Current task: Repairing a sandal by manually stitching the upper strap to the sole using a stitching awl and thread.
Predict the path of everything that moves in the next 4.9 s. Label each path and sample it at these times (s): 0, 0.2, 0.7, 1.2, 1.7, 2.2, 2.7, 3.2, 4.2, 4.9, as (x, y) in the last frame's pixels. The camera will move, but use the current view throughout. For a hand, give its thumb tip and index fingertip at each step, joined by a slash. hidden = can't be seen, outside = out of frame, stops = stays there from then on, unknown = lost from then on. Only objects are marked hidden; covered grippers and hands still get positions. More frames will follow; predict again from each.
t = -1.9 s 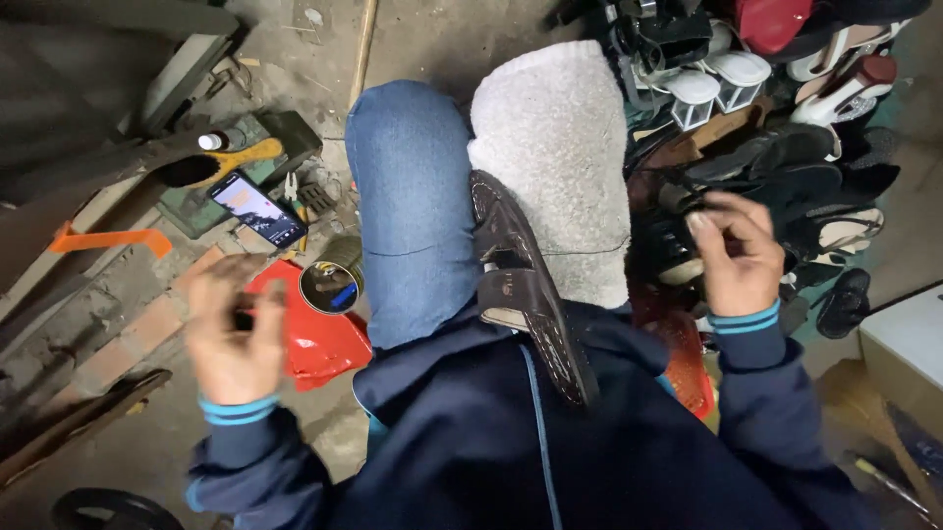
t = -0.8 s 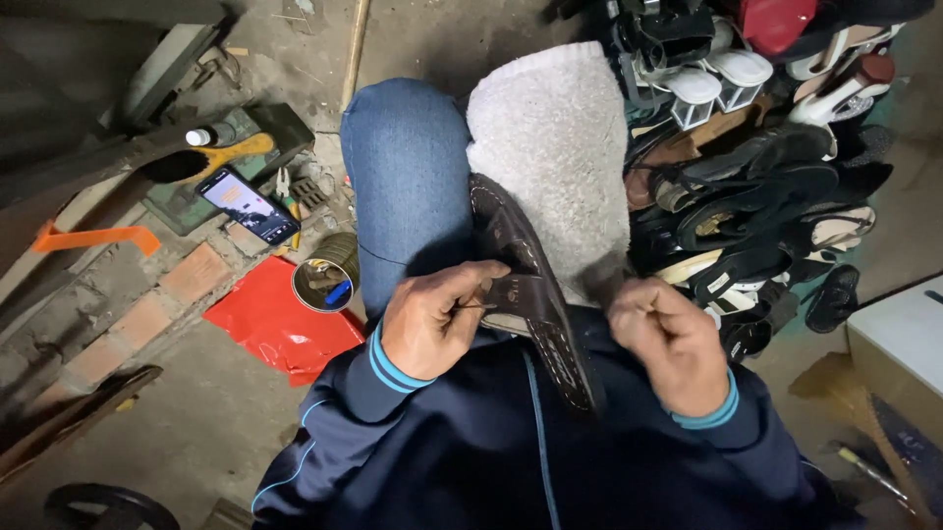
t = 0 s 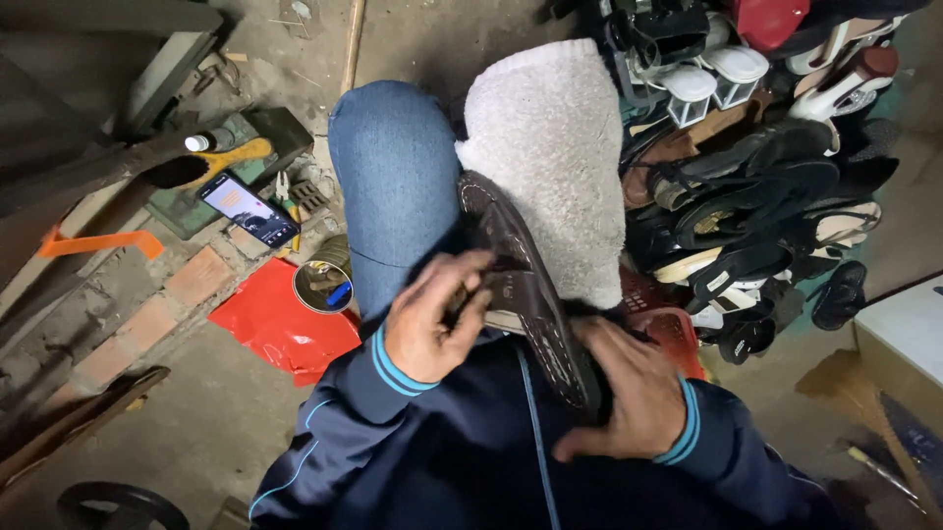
dark brown Nike sandal: (528, 290) (541, 284) (552, 276) (566, 256) (564, 254) (562, 249) (564, 247) (561, 247) (557, 243) (549, 244)
stitching awl with dark handle: (460, 302) (438, 296) (460, 357) hidden hidden hidden hidden (416, 325) hidden hidden
left hand: (481, 295)/(487, 258) (452, 305)/(452, 263) (476, 373)/(491, 323) (495, 272)/(505, 235) (476, 272)/(500, 228) (484, 311)/(512, 264) (448, 304)/(461, 249) (449, 334)/(465, 294) (488, 281)/(509, 244) (487, 282)/(517, 236)
right hand: (552, 462)/(569, 325) (581, 375)/(595, 288) (621, 359)/(609, 263) (642, 322)/(616, 235) (633, 321)/(610, 232) (639, 303)/(610, 224) (645, 297)/(610, 220) (642, 294)/(611, 217) (641, 307)/(612, 228) (595, 302)/(607, 242)

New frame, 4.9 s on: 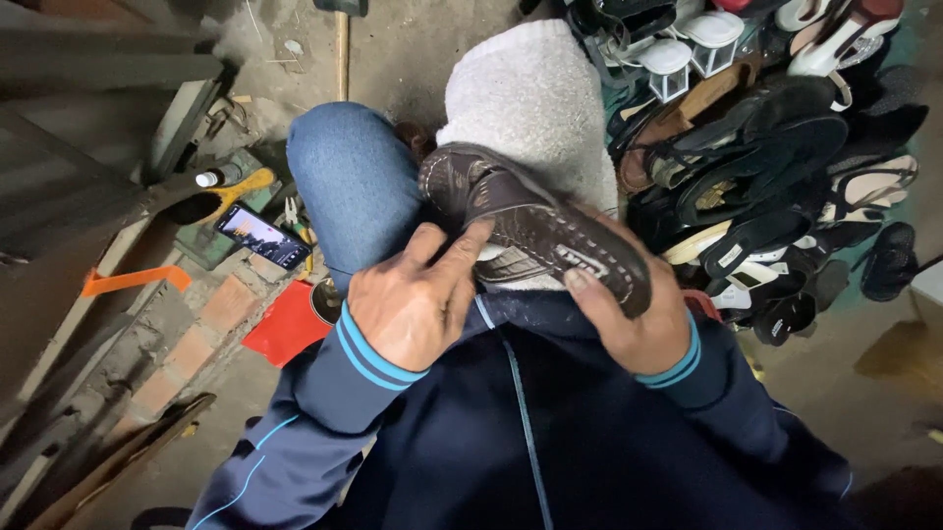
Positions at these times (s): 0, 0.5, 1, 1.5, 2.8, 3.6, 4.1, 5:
dark brown Nike sandal: (530, 227) (485, 249) (484, 236) (482, 238) (473, 239) (474, 234) (471, 241) (465, 236)
left hand: (464, 268)/(487, 219) (420, 255)/(447, 229) (428, 246)/(447, 229) (429, 245)/(428, 266) (438, 238)/(423, 275) (434, 238)/(421, 264) (425, 234)/(420, 262) (420, 218)/(425, 231)
right hand: (571, 275)/(577, 213) (512, 319)/(508, 238) (509, 310)/(506, 229) (516, 302)/(501, 229) (518, 301)/(497, 230) (487, 317)/(496, 225) (506, 307)/(494, 226) (466, 313)/(483, 210)

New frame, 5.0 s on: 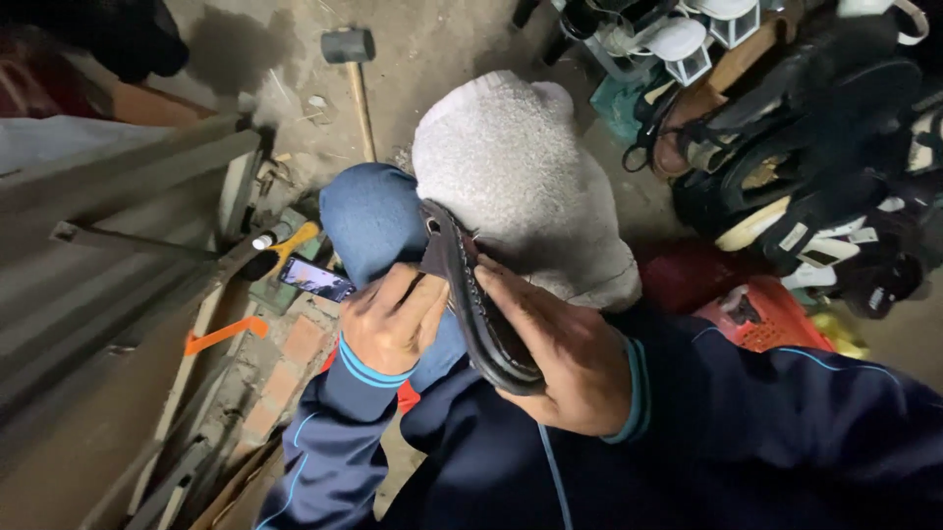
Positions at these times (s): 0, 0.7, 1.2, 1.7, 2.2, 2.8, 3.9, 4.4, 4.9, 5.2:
dark brown Nike sandal: (470, 294) (438, 314) (452, 315) (450, 315) (449, 322) (444, 324) (451, 339) (453, 337) (434, 316) (426, 311)
stitching awl with dark handle: hidden (388, 312) (403, 312) (402, 308) (410, 314) (392, 317) (403, 346) (423, 352) (406, 325) (408, 350)
thin dark stitching thread: hidden hidden (477, 268) (464, 260) (475, 264) (449, 285) (549, 257) (551, 249) stops
left hand: (433, 274)/(440, 284) (403, 317)/(416, 303) (417, 316)/(405, 294) (418, 313)/(402, 293) (416, 308)/(416, 251) (413, 299)/(390, 271) (408, 352)/(383, 340) (405, 357)/(442, 373) (424, 329)/(404, 310) (398, 322)/(442, 331)
right hand: (484, 365)/(481, 272) (482, 261)/(479, 254) (500, 275)/(477, 268) (488, 273)/(458, 250) (510, 270)/(472, 263) (475, 282)/(444, 278) (499, 387)/(454, 355) (493, 383)/(457, 355) (467, 362)/(438, 330) (459, 356)/(431, 336)

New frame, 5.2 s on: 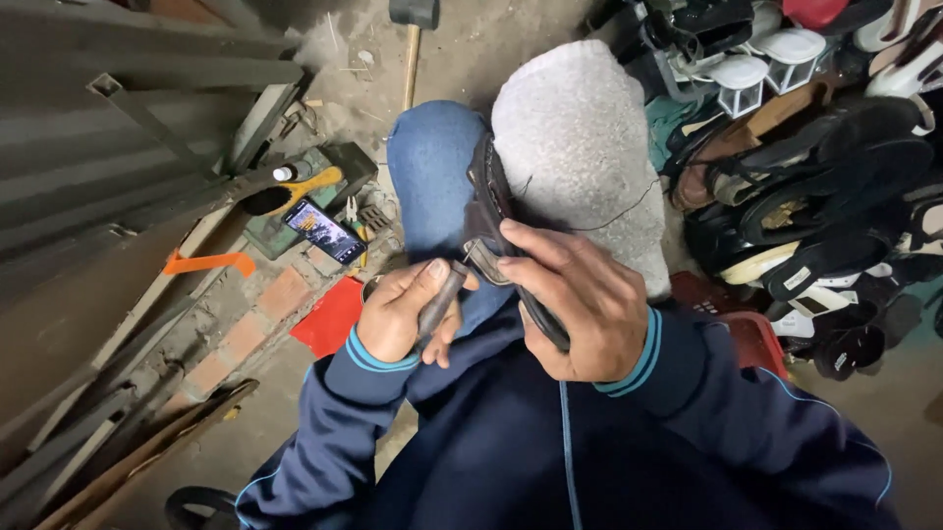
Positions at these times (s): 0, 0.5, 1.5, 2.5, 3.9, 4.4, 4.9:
dark brown Nike sandal: (505, 238) (537, 229) (513, 258) (523, 259) (493, 248) (489, 260) (489, 260)
stitching awl with dark handle: (442, 296) (434, 311) (435, 299) (442, 312) (429, 324) (421, 313) (461, 304)
thin dark stitching thread: (611, 221) (641, 206) hidden hidden (614, 183) (603, 193) (537, 240)
left hand: (441, 263)/(478, 286) (453, 308)/(427, 292) (419, 283)/(463, 283) (429, 289)/(470, 299) (460, 289)/(451, 319) (453, 282)/(463, 310) (492, 283)/(500, 294)
right hand: (528, 290)/(504, 264) (572, 272)/(561, 231) (477, 223)/(459, 208) (466, 223)/(471, 224) (474, 357)/(506, 208) (540, 232)/(512, 203) (601, 353)/(580, 349)

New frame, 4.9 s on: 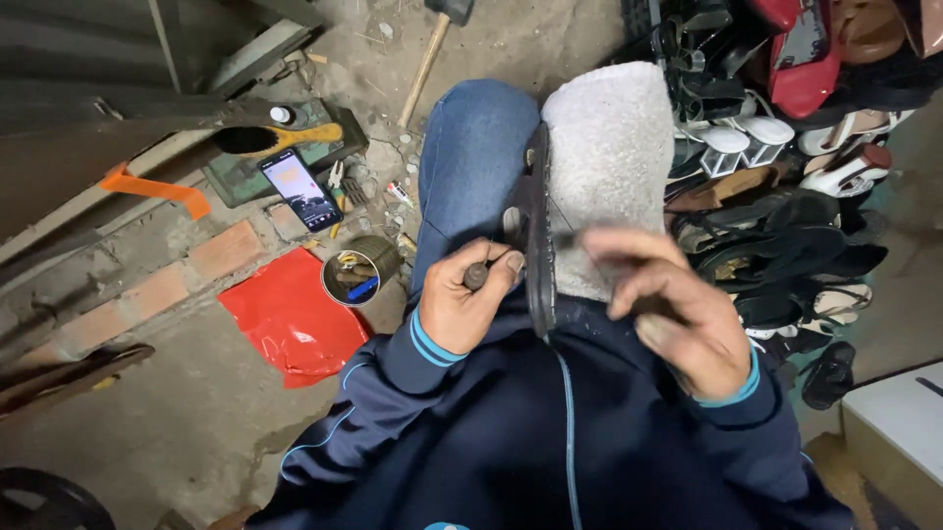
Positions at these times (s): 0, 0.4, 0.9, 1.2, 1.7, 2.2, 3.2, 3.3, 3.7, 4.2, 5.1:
dark brown Nike sandal: (535, 231) (542, 234) (606, 230) (607, 225) (608, 227) (614, 221) (534, 230) (534, 230) (534, 230) (534, 230) (579, 221)
stitching awl with dark handle: (476, 274) (483, 270) (529, 233) (543, 220) (552, 227) (573, 202) (339, 325) (314, 330) (318, 286) (462, 256) (504, 276)
thin dark stitching thread: (567, 225) (443, 238) hidden hidden hidden hidden (585, 209) (607, 203) (605, 199) (458, 230) (458, 230)
left hand: (513, 258)/(517, 272) (520, 257)/(528, 270) (571, 219)/(552, 223) (565, 205)/(562, 186) (559, 228)/(571, 179) (577, 202)/(581, 190) (393, 314)/(384, 342) (369, 316)/(363, 344) (353, 254)/(354, 243) (489, 248)/(493, 227) (518, 261)/(523, 256)
right hand: (643, 325)/(617, 322) (538, 300)/(542, 241) (576, 311)/(671, 237) (578, 310)/(674, 239) (578, 306)/(669, 245) (590, 300)/(683, 244) (614, 274)/(619, 207) (833, 195)/(745, 189) (698, 210)/(723, 191) (648, 258)/(651, 315) (622, 334)/(610, 220)

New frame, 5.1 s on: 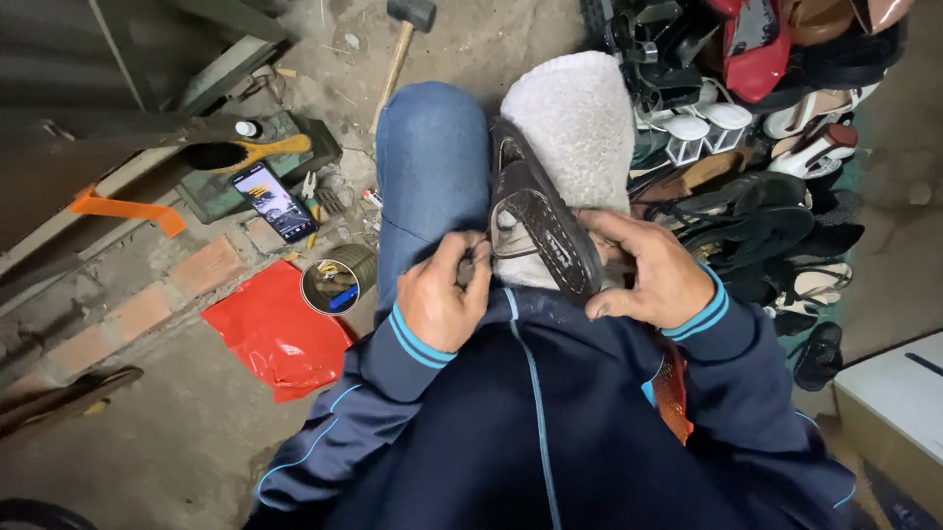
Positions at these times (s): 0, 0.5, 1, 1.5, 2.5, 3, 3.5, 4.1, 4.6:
dark brown Nike sandal: (539, 211) (561, 200) (581, 206) (577, 212) (569, 217) (574, 216) (570, 210) (528, 229) (527, 231)
stitching awl with dark handle: (467, 268) (556, 267) (407, 217) (534, 258) (526, 257) (526, 254) (512, 242) (497, 240) (486, 238)
left hand: (479, 252)/(484, 248) (560, 252)/(575, 226) (425, 221)/(420, 181) (548, 252)/(566, 206) (542, 234)/(566, 194) (539, 233)/(567, 198) (533, 228)/(559, 186) (499, 225)/(525, 198) (512, 224)/(522, 207)
right hand: (581, 317)/(568, 207) (652, 265)/(603, 239) (675, 219)/(623, 261) (655, 243)/(626, 270) (649, 255)/(663, 241) (656, 242)/(648, 269) (618, 243)/(630, 201) (561, 270)/(584, 204) (585, 289)/(590, 200)

